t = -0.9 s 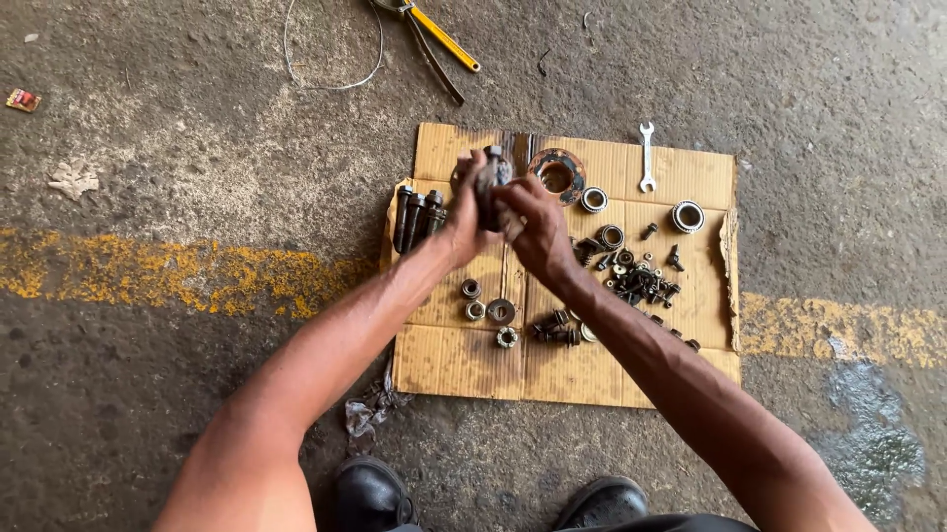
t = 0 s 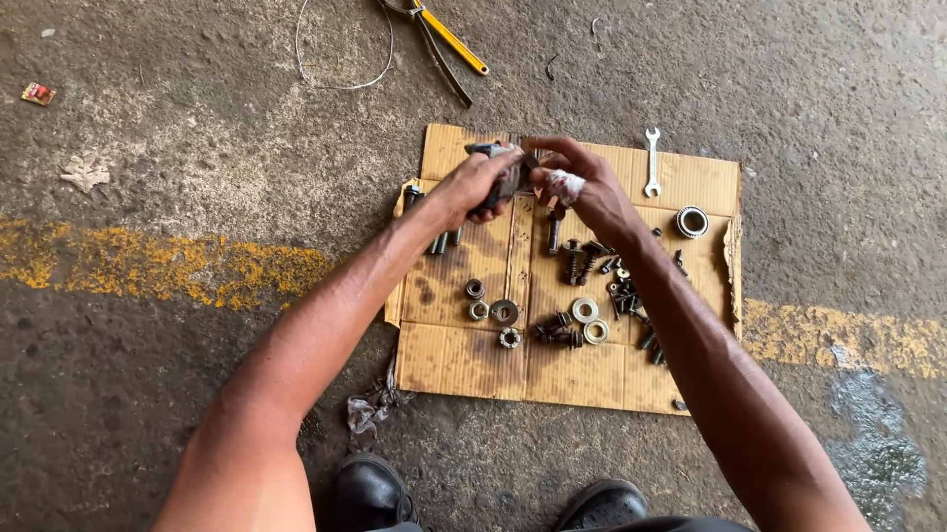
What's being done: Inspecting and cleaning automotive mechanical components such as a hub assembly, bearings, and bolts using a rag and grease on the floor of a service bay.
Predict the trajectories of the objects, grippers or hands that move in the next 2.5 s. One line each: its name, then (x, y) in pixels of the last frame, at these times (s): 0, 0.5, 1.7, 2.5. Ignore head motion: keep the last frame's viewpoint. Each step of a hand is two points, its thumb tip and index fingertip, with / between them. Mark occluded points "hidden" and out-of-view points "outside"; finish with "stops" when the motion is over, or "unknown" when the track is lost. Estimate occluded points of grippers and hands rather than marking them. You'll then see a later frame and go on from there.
greasy grey rag: (503, 174) (500, 150) (480, 167) (449, 165)
large dark steel bolt: (506, 155) (509, 173) (492, 203) (464, 217)
left hand: (511, 147)/(513, 179) (513, 134)/(509, 140) (491, 175)/(480, 180) (444, 160)/(450, 166)
right hand: (534, 171)/(527, 161) (539, 170)/(528, 186) (497, 189)/(494, 186) (480, 213)/(474, 195)

